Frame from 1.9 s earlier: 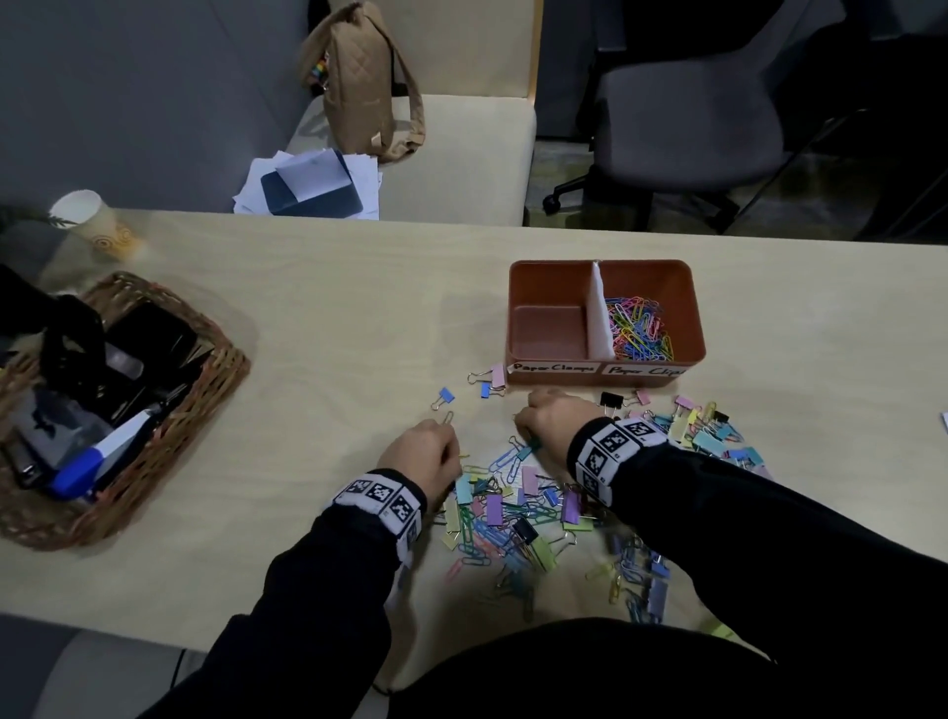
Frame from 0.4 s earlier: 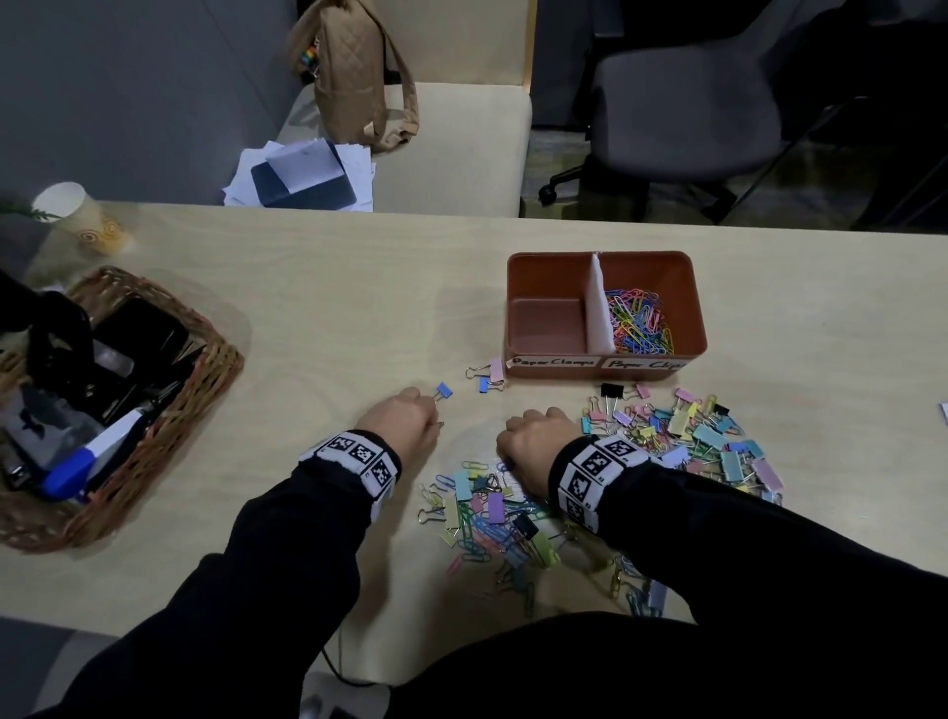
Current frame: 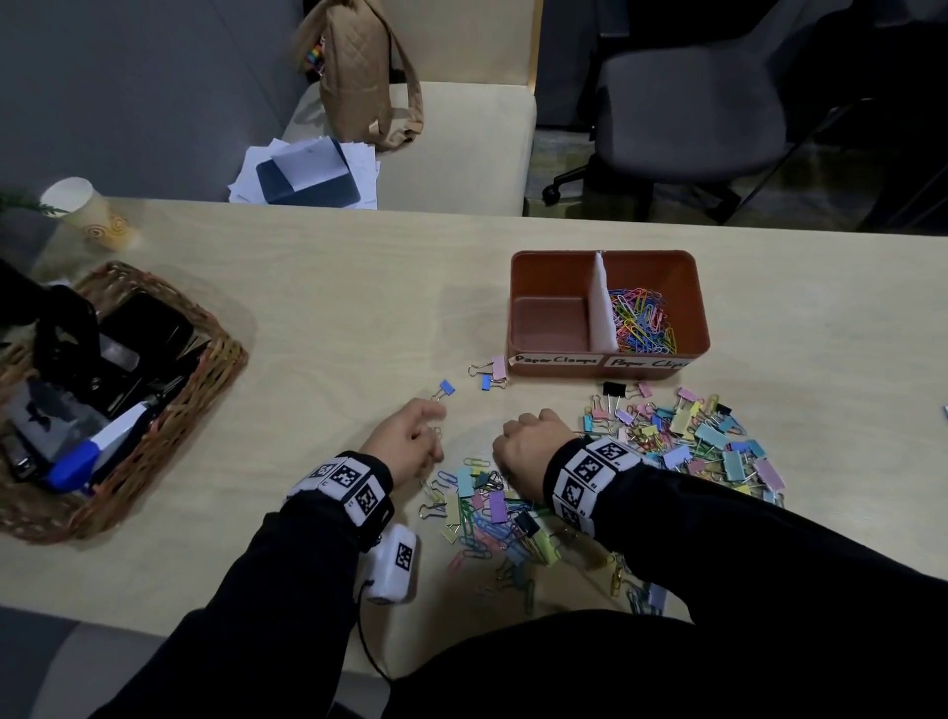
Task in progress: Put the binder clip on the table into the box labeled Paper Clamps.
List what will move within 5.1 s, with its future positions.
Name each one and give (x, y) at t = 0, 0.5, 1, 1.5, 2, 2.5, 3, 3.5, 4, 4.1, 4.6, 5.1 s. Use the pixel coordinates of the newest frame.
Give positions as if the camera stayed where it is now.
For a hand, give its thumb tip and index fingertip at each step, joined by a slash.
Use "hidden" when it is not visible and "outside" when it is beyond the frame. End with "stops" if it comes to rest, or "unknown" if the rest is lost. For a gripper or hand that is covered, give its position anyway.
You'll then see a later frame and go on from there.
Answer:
bunch of colored paper clips: hidden hidden hidden hidden hidden hidden hidden (525, 402) (640, 300) hidden hidden hidden
left hand: (424, 437)/(446, 426) (429, 493)/(443, 470) (435, 471)/(434, 473) (447, 444)/(449, 449) (460, 471)/(456, 465) (448, 464)/(450, 455) (428, 463)/(453, 457) (535, 380)/(547, 395) (634, 285)/(637, 271) (618, 294)/(631, 277) (466, 465)/(475, 462) (460, 524)/(459, 487)
right hand: (518, 466)/(507, 452) (518, 466)/(500, 441) (511, 432)/(500, 448) (505, 456)/(504, 445) (506, 450)/(485, 439) (514, 442)/(506, 431) (517, 464)/(512, 449) (607, 352)/(609, 359) (686, 280)/(679, 285) (678, 285)/(661, 281) (523, 486)/(510, 485) (528, 508)/(503, 496)

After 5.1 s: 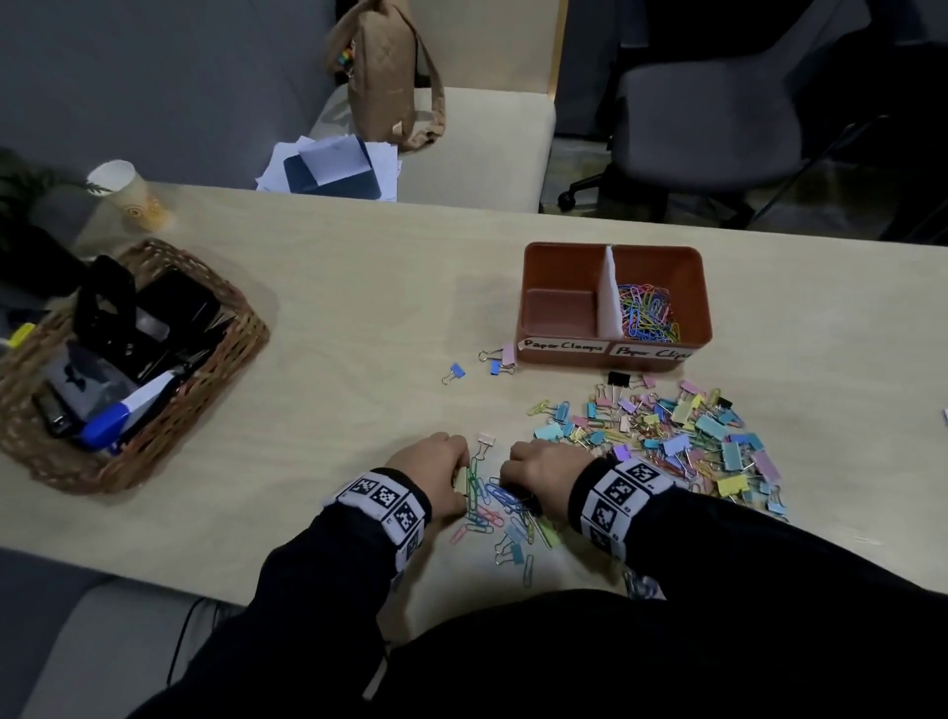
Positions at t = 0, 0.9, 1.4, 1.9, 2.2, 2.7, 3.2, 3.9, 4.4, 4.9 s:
left hand: (464, 499)/(464, 465) (468, 470)/(455, 464) (463, 467)/(470, 454) (483, 465)/(492, 456) (503, 472)/(499, 451) (513, 481)/(515, 449) (501, 463)/(508, 450) (519, 388)/(532, 388) (647, 291)/(655, 287) (542, 419)/(549, 419)
right hand: (529, 487)/(506, 476) (479, 533)/(501, 472) (520, 507)/(508, 476) (554, 447)/(558, 440) (586, 441)/(560, 440) (598, 433)/(579, 421) (564, 457)/(566, 450) (567, 471)/(572, 472) (580, 495)/(564, 473) (597, 446)/(604, 440)

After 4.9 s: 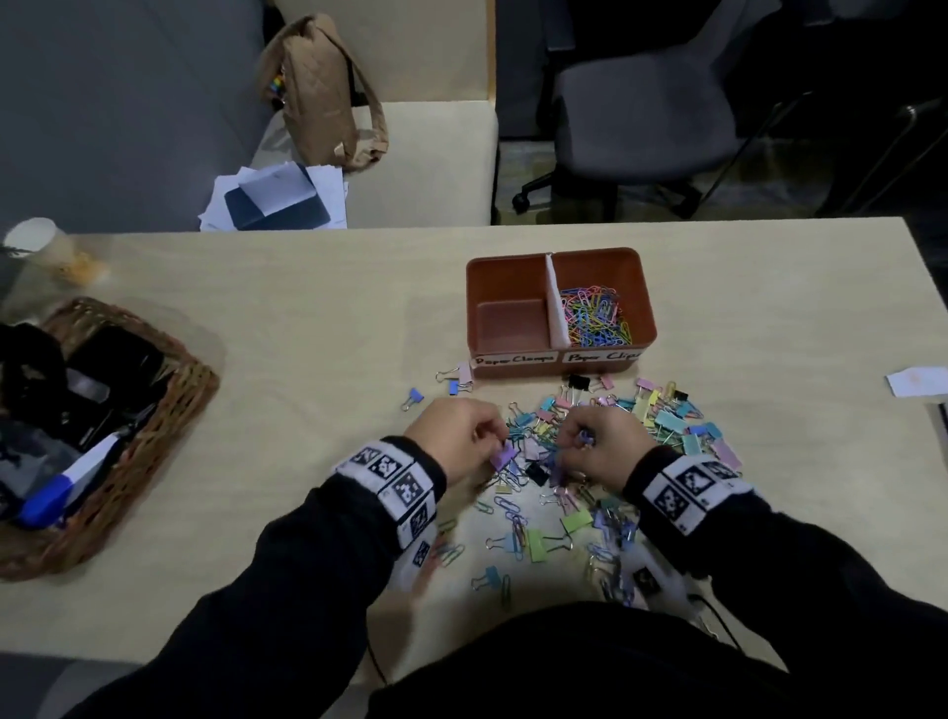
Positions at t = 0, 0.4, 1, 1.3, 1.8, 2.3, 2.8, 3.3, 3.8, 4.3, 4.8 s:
bunch of colored paper clips: (584, 439) (596, 348) (587, 309) hidden hidden hidden hidden hidden hidden hidden hidden
bunch of colored paper clips: hidden hidden (453, 527) (450, 523) (454, 507) (403, 513) (400, 525) hidden hidden hidden hidden
left hand: (500, 438)/(507, 436) (474, 563)/(478, 501) (436, 522)/(454, 499) (445, 525)/(440, 509) (443, 506)/(453, 500) (405, 499)/(413, 484) (403, 480)/(396, 510) (436, 558)/(427, 558) (432, 483)/(443, 477) (458, 455)/(453, 437) (448, 442)/(451, 425)
right hand: (559, 457)/(564, 452) (591, 368)/(581, 359) (597, 303)/(582, 276) (510, 470)/(510, 473) (510, 533)/(501, 514) (517, 518)/(501, 498) (519, 479)/(499, 488) (499, 504)/(496, 494) (495, 458)/(505, 472) (474, 524)/(493, 498) (487, 516)/(491, 505)

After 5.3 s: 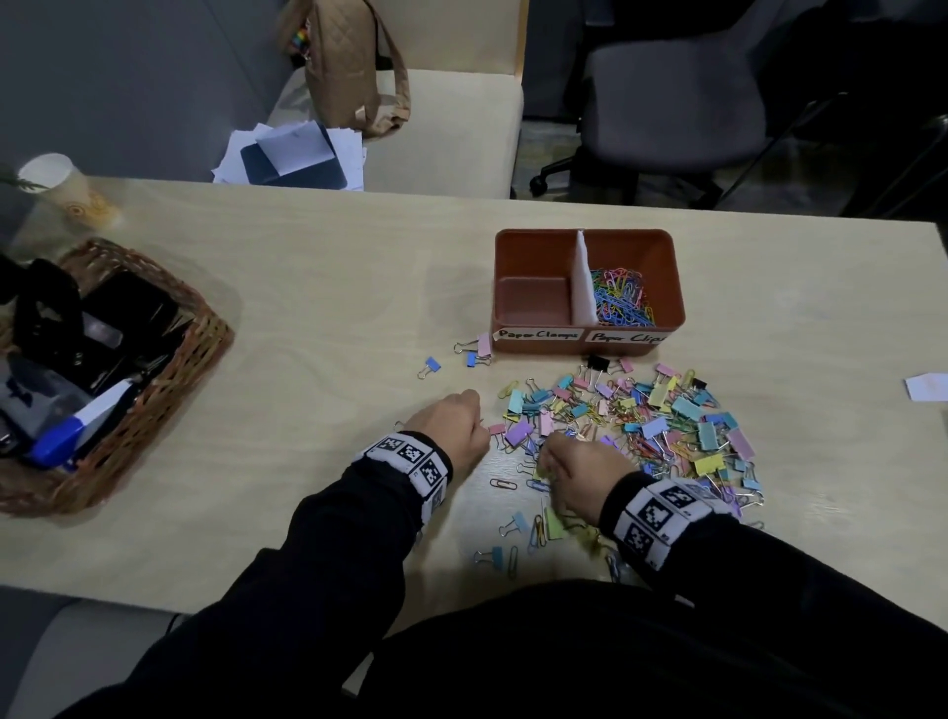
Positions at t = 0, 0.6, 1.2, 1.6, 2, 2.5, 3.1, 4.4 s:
left hand: (477, 423)/(472, 424) (467, 465)/(483, 473) (497, 497)/(496, 526) (528, 565)/(506, 546) (507, 547)/(506, 540) (503, 523)/(499, 523) (491, 538)/(488, 531) (608, 260)/(617, 245)
right hand: (559, 461)/(548, 467) (543, 483)/(543, 476) (600, 472)/(587, 495) (662, 475)/(642, 487) (633, 471)/(643, 496) (609, 516)/(622, 516) (689, 291)/(668, 288) (697, 510)/(681, 510)

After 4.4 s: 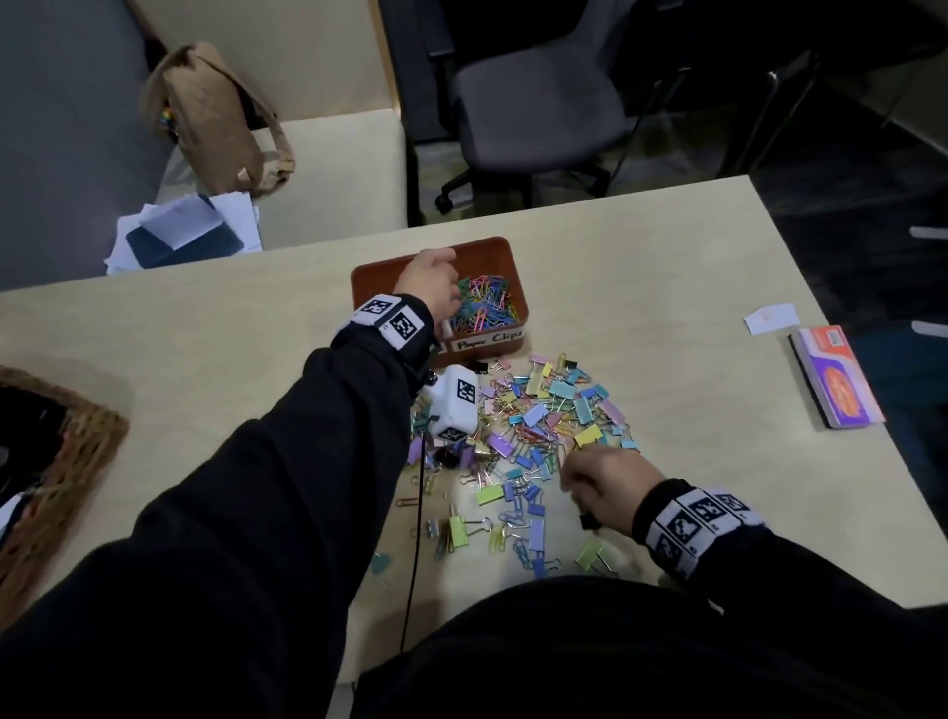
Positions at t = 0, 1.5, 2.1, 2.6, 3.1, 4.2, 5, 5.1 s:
lime green binder clip: (458, 531) (382, 494) stops
left hand: (446, 276)/(456, 260) (390, 501)/(388, 470) (431, 526)/(428, 525) (436, 533)/(443, 526) (446, 526)/(459, 510) (466, 525)/(464, 530) (433, 521)/(440, 538) (439, 520)/(436, 540)
right hand: (575, 481)/(565, 484) (564, 440)/(560, 419) (540, 484)/(541, 491) (533, 567)/(496, 526) (533, 522)/(514, 519) (538, 514)/(532, 513) (533, 527)/(533, 516) (534, 528)/(532, 518)

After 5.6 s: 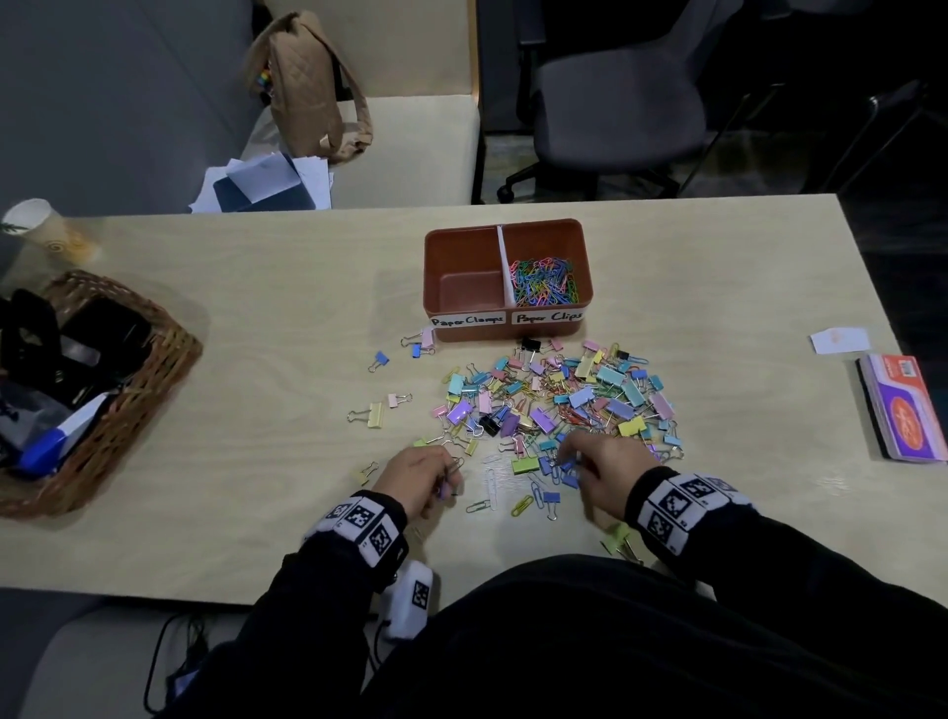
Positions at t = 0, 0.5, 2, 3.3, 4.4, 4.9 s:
left hand: (438, 466)/(457, 482) (431, 464)/(431, 480) (417, 525)/(422, 518) (417, 490)/(414, 484) (391, 482)/(382, 480) (387, 473)/(385, 473)
right hand: (585, 464)/(565, 464) (524, 503)/(523, 498) (516, 506)/(494, 481) (501, 508)/(482, 489) (480, 445)/(491, 453) (555, 249)/(555, 261)

